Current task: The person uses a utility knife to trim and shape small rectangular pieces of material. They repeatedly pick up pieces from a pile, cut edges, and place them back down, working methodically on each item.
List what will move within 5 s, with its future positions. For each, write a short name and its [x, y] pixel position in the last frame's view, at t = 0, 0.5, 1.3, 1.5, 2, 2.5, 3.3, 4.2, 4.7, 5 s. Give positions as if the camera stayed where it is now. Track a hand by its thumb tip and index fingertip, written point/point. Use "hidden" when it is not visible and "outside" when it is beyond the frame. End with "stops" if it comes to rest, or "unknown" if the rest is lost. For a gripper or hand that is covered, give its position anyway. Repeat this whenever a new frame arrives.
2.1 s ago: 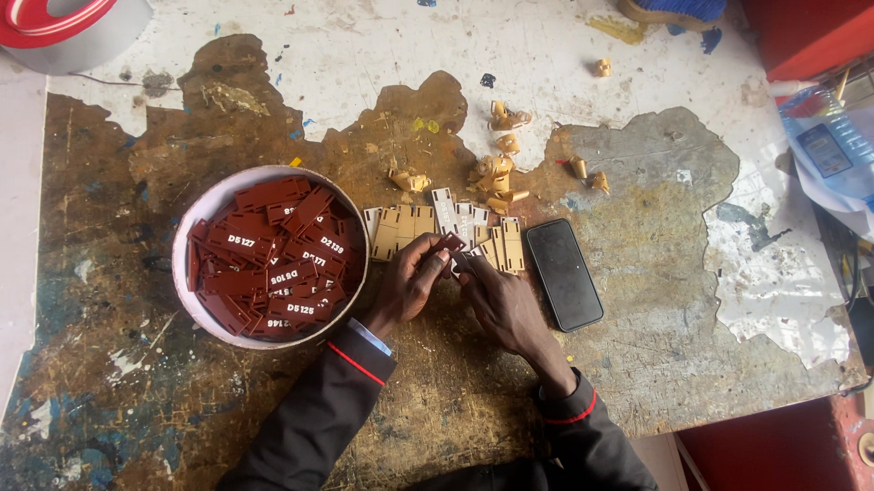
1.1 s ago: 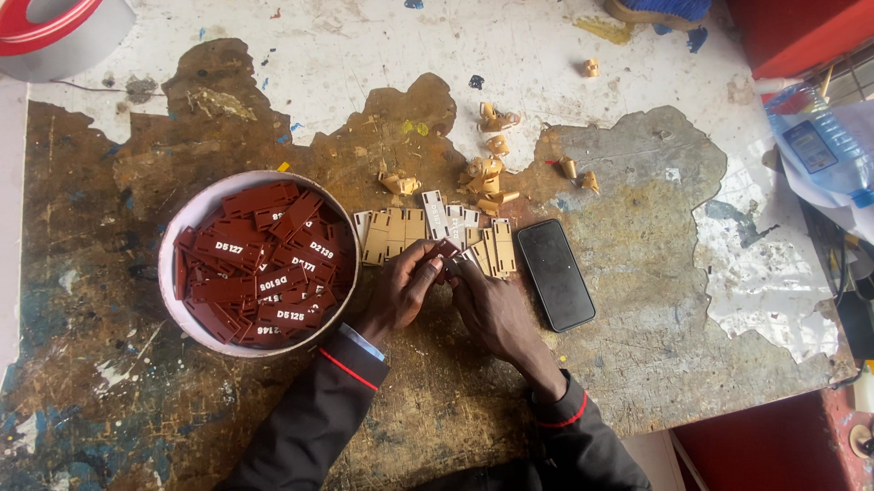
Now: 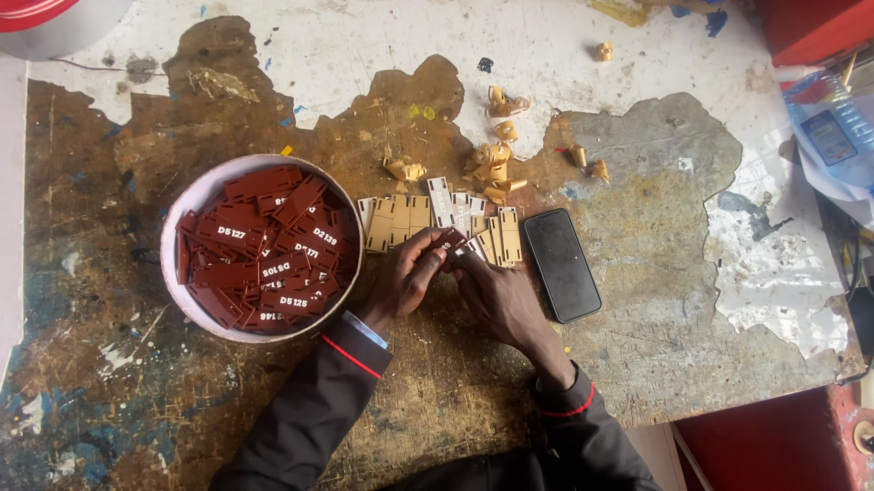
left hand: [442, 245]/[462, 236] [446, 250]/[448, 222] [448, 246]/[460, 239] [449, 242]/[461, 243] [449, 244]/[460, 248] [447, 246]/[463, 250] [448, 245]/[447, 233] [451, 252]/[466, 241] [451, 256]/[465, 249] [452, 259]/[467, 252]
right hand: [460, 280]/[459, 273] [462, 277]/[463, 276] [468, 273]/[467, 273] [465, 271]/[471, 275] [463, 269]/[471, 282] [461, 278]/[460, 284] [477, 265]/[472, 286] [464, 275]/[474, 280] [465, 279]/[473, 283] [466, 283]/[468, 288]

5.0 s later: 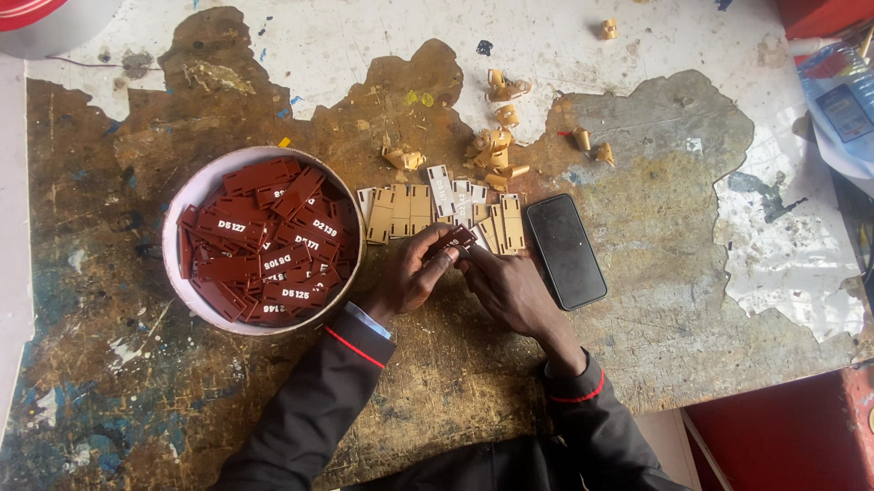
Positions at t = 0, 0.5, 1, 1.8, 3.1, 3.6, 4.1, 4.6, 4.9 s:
maroon tag marked D5 139: [452, 241] [448, 238] [449, 236] [454, 242] [443, 232] [444, 234] [462, 222] [463, 235] [465, 234]
left hand: [454, 247]/[469, 239] [451, 244]/[465, 233] [453, 241]/[466, 233] [458, 250]/[471, 239] [456, 249]/[458, 218] [445, 251]/[456, 220] [452, 236]/[463, 221] [452, 243]/[465, 233] [459, 242]/[470, 233]
right hand: [468, 271]/[470, 275] [466, 266]/[469, 274] [466, 265]/[470, 270] [468, 271]/[474, 274] [470, 260]/[472, 250] [474, 258]/[477, 251] [479, 252]/[480, 265] [472, 250]/[484, 278] [470, 253]/[484, 279]

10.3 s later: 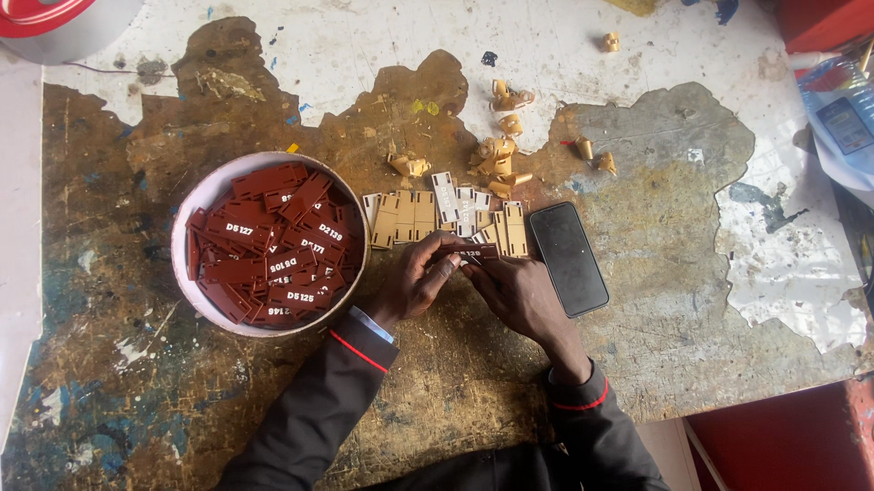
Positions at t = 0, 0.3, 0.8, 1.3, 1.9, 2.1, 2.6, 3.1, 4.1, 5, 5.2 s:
maroon tag marked D5 139: [468, 252] [469, 253] [470, 245] [463, 242] [466, 252] [472, 247] [461, 257] [465, 260] [456, 258] [428, 219] [437, 222]
teal utility knife: [489, 277] [489, 274] [489, 276] [521, 275] [511, 277] [515, 274] [508, 278] [512, 276] [510, 273] [478, 266] [475, 265]
left hand: [456, 254]/[467, 253] [459, 254]/[470, 253] [459, 254]/[468, 217] [455, 260]/[467, 225] [464, 265]/[466, 245] [465, 267]/[460, 254] [462, 264]/[461, 243] [428, 236]/[446, 224] [423, 233]/[437, 239] [430, 233]/[429, 191] [439, 244]/[435, 192]
right hand: [466, 268]/[493, 290] [465, 269]/[493, 288] [474, 274]/[486, 286] [499, 248]/[505, 238] [491, 250]/[491, 249] [500, 248]/[497, 248] [483, 252]/[484, 253] [485, 254]/[485, 255] [481, 254]/[482, 252] [457, 271]/[466, 220] [453, 273]/[459, 220]

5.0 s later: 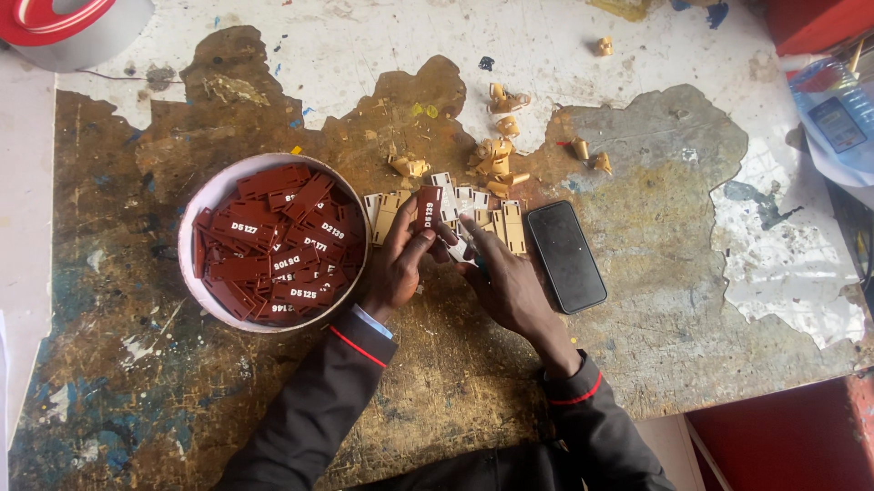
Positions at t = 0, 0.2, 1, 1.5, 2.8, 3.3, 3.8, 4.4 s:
maroon tag marked D5 139: [429, 215] [437, 219] [448, 225] [448, 224] [447, 225] [449, 225] [448, 226] [423, 217]
left hand: [431, 229]/[429, 189] [440, 240]/[435, 190] [449, 253]/[449, 199] [448, 247]/[448, 194] [445, 243]/[453, 208] [446, 242]/[453, 208] [446, 242]/[452, 207] [431, 232]/[438, 207]
right hand: [457, 266]/[466, 215] [453, 268]/[458, 215] [458, 267]/[456, 239] [461, 267]/[456, 236] [455, 266]/[454, 233] [455, 267]/[454, 234] [456, 267]/[457, 229] [457, 266]/[461, 244]

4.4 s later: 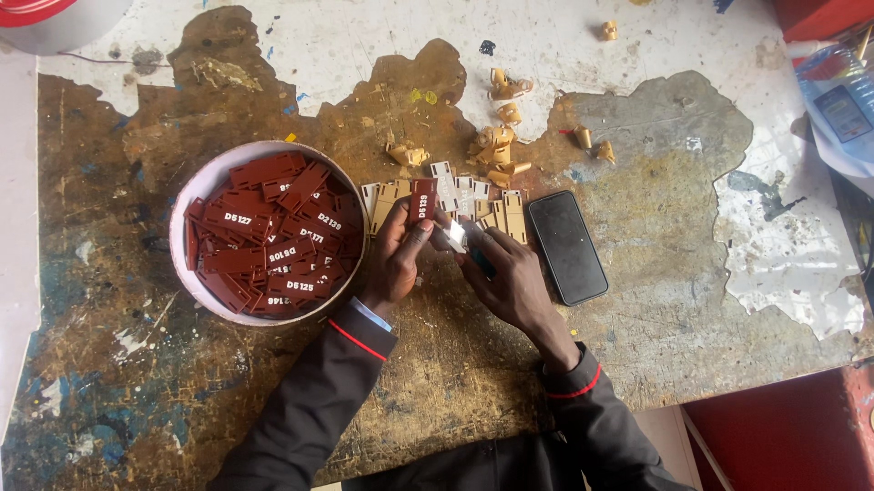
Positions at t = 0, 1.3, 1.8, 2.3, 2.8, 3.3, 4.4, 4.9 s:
maroon tag marked D5 139: [422, 207] [425, 233] [447, 259] [482, 232] [468, 233] [454, 233] [433, 214] [285, 181]
teal utility knife: [477, 255] [499, 244] [494, 258] [529, 262] [515, 263] [506, 270] [487, 271] [516, 257]
left hand: [430, 222]/[437, 197] [444, 242]/[441, 199] [466, 268]/[475, 221] [454, 255]/[456, 230] [451, 237]/[472, 238] [460, 247]/[462, 237] [442, 230]/[438, 200] [344, 198]/[356, 149]
right hand: [458, 257]/[461, 235] [489, 241]/[477, 226] [460, 258]/[459, 244] [516, 228]/[512, 238] [498, 232]/[495, 240] [482, 241]/[480, 248] [464, 260]/[459, 250] [487, 241]/[488, 236]

